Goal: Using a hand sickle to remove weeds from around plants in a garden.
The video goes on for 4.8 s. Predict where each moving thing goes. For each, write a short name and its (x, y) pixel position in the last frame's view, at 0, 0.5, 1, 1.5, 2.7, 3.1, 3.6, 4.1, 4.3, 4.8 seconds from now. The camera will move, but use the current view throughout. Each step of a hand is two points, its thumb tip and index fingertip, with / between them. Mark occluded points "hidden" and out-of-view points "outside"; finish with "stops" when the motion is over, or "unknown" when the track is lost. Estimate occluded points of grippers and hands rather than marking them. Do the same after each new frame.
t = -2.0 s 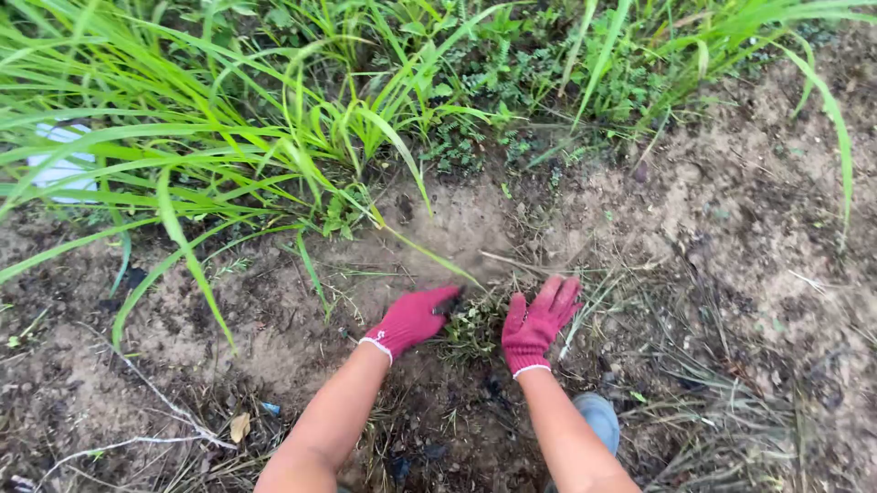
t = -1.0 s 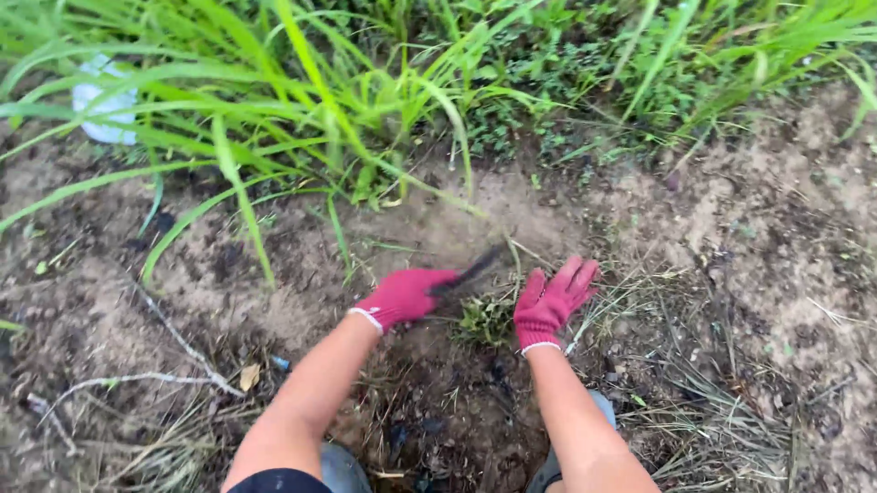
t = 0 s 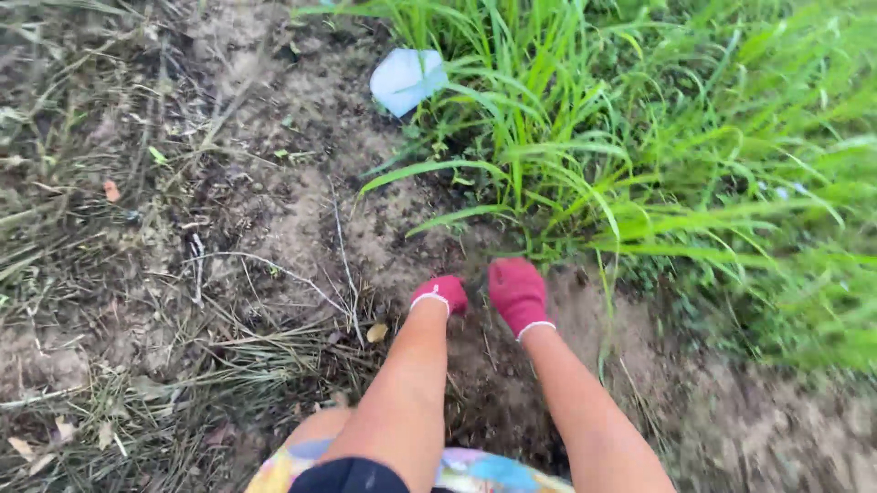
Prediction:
hand sickle: (470, 283) (425, 206) (517, 268) (527, 266) (528, 224) (546, 200) (568, 170) (557, 220) (542, 197) (571, 199)
clump of long grass: (610, 219) (653, 223) (666, 245) (668, 247) (676, 228) (668, 252) (676, 262) (672, 271) (673, 276) (686, 270)
left hand: (460, 307)/(460, 292) (453, 259)/(435, 239) (508, 301)/(506, 273) (509, 275)/(497, 250) (511, 258)/(511, 231) (538, 216)/(541, 200) (548, 205)/(548, 183) (523, 240)/(541, 224) (517, 231)/(526, 215) (545, 224)/(554, 205)
right hand: (490, 269)/(498, 276) (544, 230)/(547, 232) (553, 245)/(557, 245) (561, 253)/(556, 250) (558, 189)/(555, 182) (572, 230)/(572, 231) (576, 242)/(576, 248) (579, 251)/(577, 255) (583, 253)/(581, 254) (588, 255)/(584, 257)

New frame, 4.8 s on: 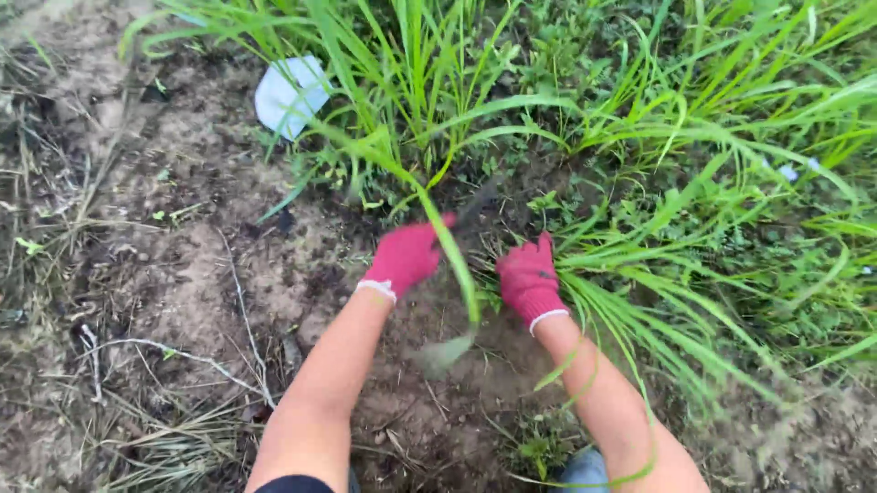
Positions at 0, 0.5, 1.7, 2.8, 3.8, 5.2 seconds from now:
hand sickle: (470, 211) (484, 231) (462, 307) (452, 256) (447, 184) (494, 276)
clump of long grass: (617, 281) (636, 292) (616, 282) (625, 281) (635, 325) (648, 342)
left hand: (442, 248)/(453, 221) (456, 252)/(452, 247) (442, 352)/(447, 314) (438, 302)/(438, 266) (461, 259)/(461, 232) (473, 302)/(485, 267)
right hand: (510, 271)/(508, 271) (524, 282)/(522, 277) (503, 283)/(505, 278) (537, 293)/(543, 279) (541, 260)/(543, 262) (551, 282)/(558, 281)

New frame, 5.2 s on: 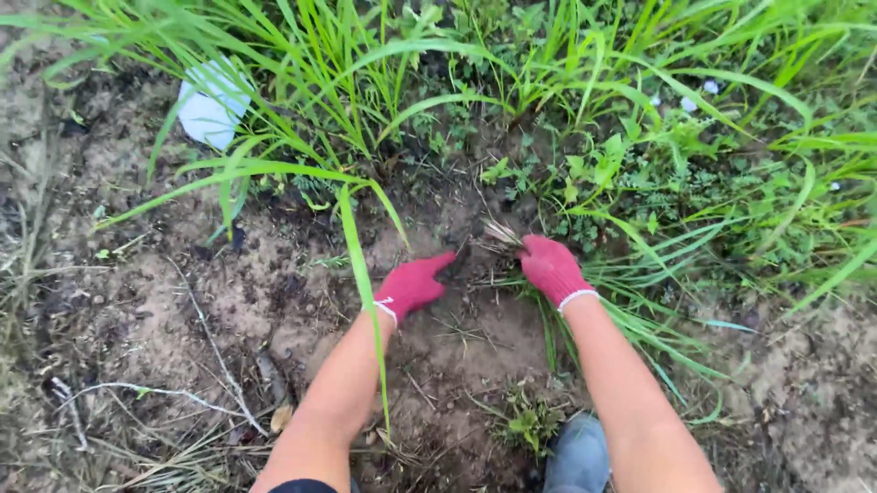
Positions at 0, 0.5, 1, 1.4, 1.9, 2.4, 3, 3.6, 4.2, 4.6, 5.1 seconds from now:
hand sickle: (458, 256) (412, 181) (470, 252) (446, 244) (450, 172) (475, 225) (473, 249) (463, 189) (442, 246) (459, 293) (463, 223)
clump of long grass: (623, 299) (639, 318) (622, 293) (622, 293) (622, 293) (622, 293) (622, 293) (628, 321) (651, 349) (715, 360) (754, 359)
left hand: (440, 287)/(448, 248) (438, 246)/(431, 207) (452, 290)/(460, 255) (431, 304)/(428, 274) (439, 226)/(435, 189) (454, 254)/(457, 222) (456, 252)/(468, 236) (451, 241)/(453, 209) (417, 284)/(406, 247) (428, 339)/(438, 301) (458, 280)/(442, 240)
right hand: (519, 253)/(527, 250) (546, 287)/(551, 284) (521, 234)/(527, 234) (532, 208)/(528, 199) (479, 258)/(479, 244) (523, 234)/(528, 234) (530, 252)/(532, 253) (520, 296)/(521, 293) (537, 309)/(533, 305) (614, 317)/(613, 307) (546, 257)/(545, 248)

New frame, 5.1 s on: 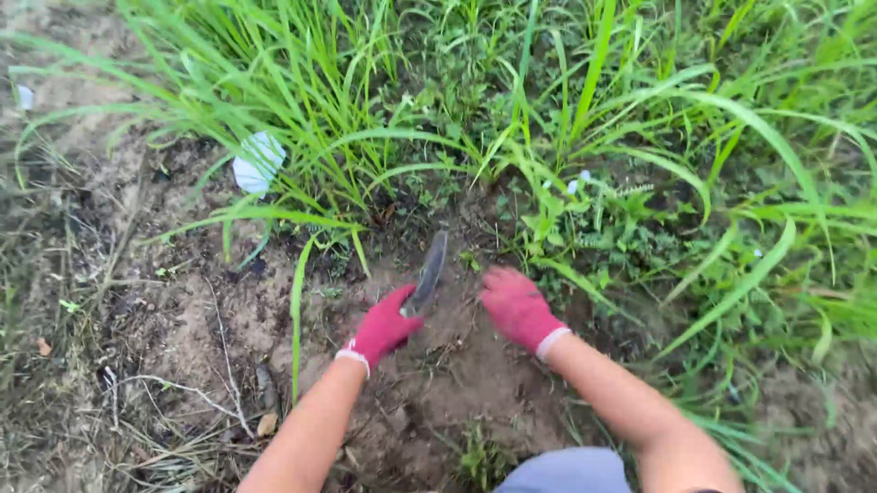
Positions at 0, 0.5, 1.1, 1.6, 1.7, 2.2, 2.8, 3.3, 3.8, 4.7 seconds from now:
hand sickle: (430, 270) (427, 228) (455, 214) (505, 262) (517, 223) (521, 263) (491, 260) (507, 282) (535, 237) (531, 288)
leafy weeds with small purple flowers: (555, 219) (653, 260) (642, 282) (637, 310) (636, 319) (639, 351) (664, 378) (699, 382) stops
left hand: (421, 317)/(413, 283) (454, 276)/(432, 254) (474, 268)/(462, 236) (475, 289)/(493, 261) (484, 261)/(496, 227) (495, 288)/(510, 264) (466, 296)/(469, 282) (469, 313)/(481, 287) (502, 264)/(515, 237) (495, 292)/(525, 270)
right hand: (490, 303)/(490, 295) (537, 255)/(537, 257) (544, 260)/(544, 260) (552, 273)/(552, 272) (551, 273)/(554, 276) (560, 295)/(560, 295) (581, 333)/(583, 337) (556, 247)/(554, 235) (577, 274)/(581, 273) (585, 342)/(585, 345)

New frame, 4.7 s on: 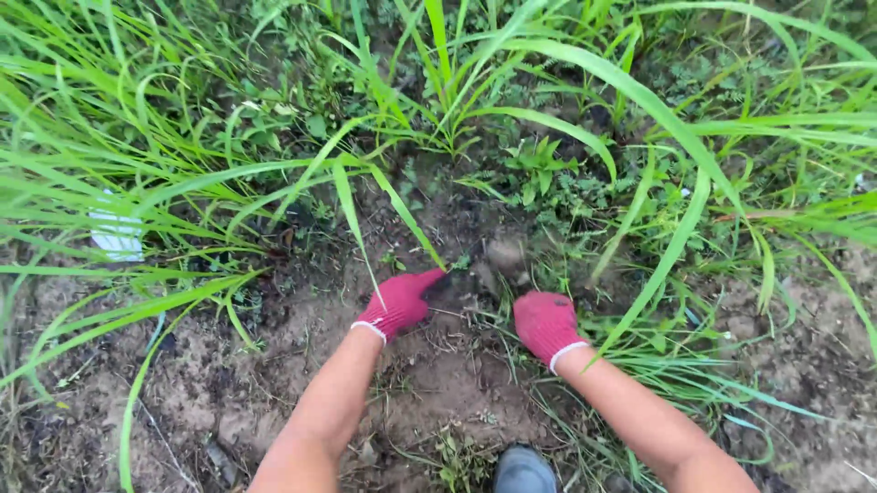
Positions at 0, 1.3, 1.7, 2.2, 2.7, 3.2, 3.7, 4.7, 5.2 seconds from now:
hand sickle: (455, 281) (459, 285) (436, 243) (475, 280) (433, 202) (431, 220) (498, 248) (474, 298) (482, 306)
left hand: (418, 300)/(444, 263) (425, 326)/(433, 287) (431, 302)/(428, 262) (449, 294)/(456, 264) (447, 274)/(446, 235) (435, 274)/(422, 239) (469, 292)/(473, 249) (444, 329)/(444, 288) (444, 352)/(459, 312)
right hand: (531, 315)/(532, 316) (535, 307)/(531, 304) (555, 335)/(551, 329) (539, 320)/(546, 293) (530, 342)/(530, 315) (541, 273)/(538, 264) (556, 290)/(551, 281) (574, 349)/(572, 346) (571, 366)/(573, 358)

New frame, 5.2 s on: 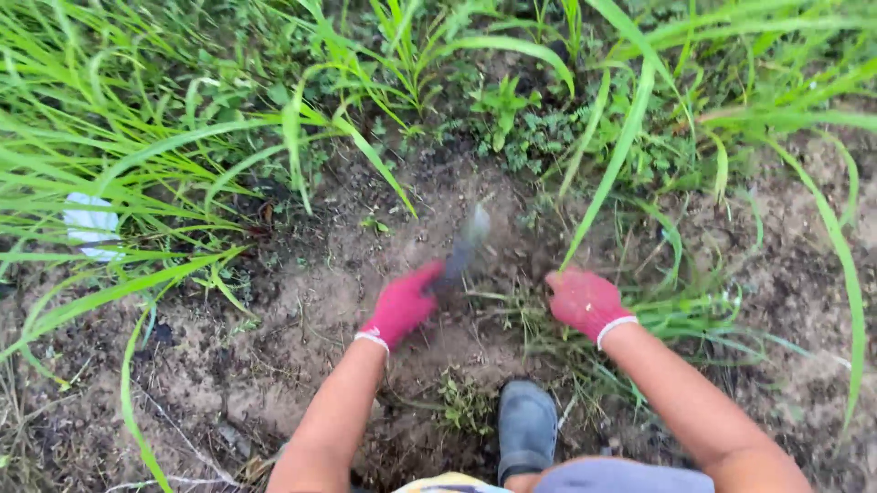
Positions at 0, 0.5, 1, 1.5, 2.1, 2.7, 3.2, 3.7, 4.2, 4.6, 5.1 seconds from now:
hand sickle: (463, 249) (403, 178) (507, 272) (464, 173) (529, 251) (525, 261) (532, 245) (470, 259) (459, 262) (477, 279) (449, 269)
left hand: (432, 297)/(442, 259) (430, 223)/(405, 193) (467, 287)/(491, 262) (470, 242)/(464, 205) (496, 284)/(519, 258) (492, 282)/(515, 254) (490, 253)/(493, 221) (441, 293)/(447, 257) (429, 291)/(435, 256) (441, 306)/(456, 276) (422, 300)/(430, 263)
right hand: (553, 296)/(555, 289) (548, 280)/(554, 282) (565, 286)/(578, 283) (568, 282)/(581, 280) (573, 289)/(586, 291) (568, 294)/(581, 296) (578, 300)/(583, 299) (563, 294)/(583, 292) (571, 296)/(580, 294) (564, 298)/(579, 289) (530, 337)/(510, 284)

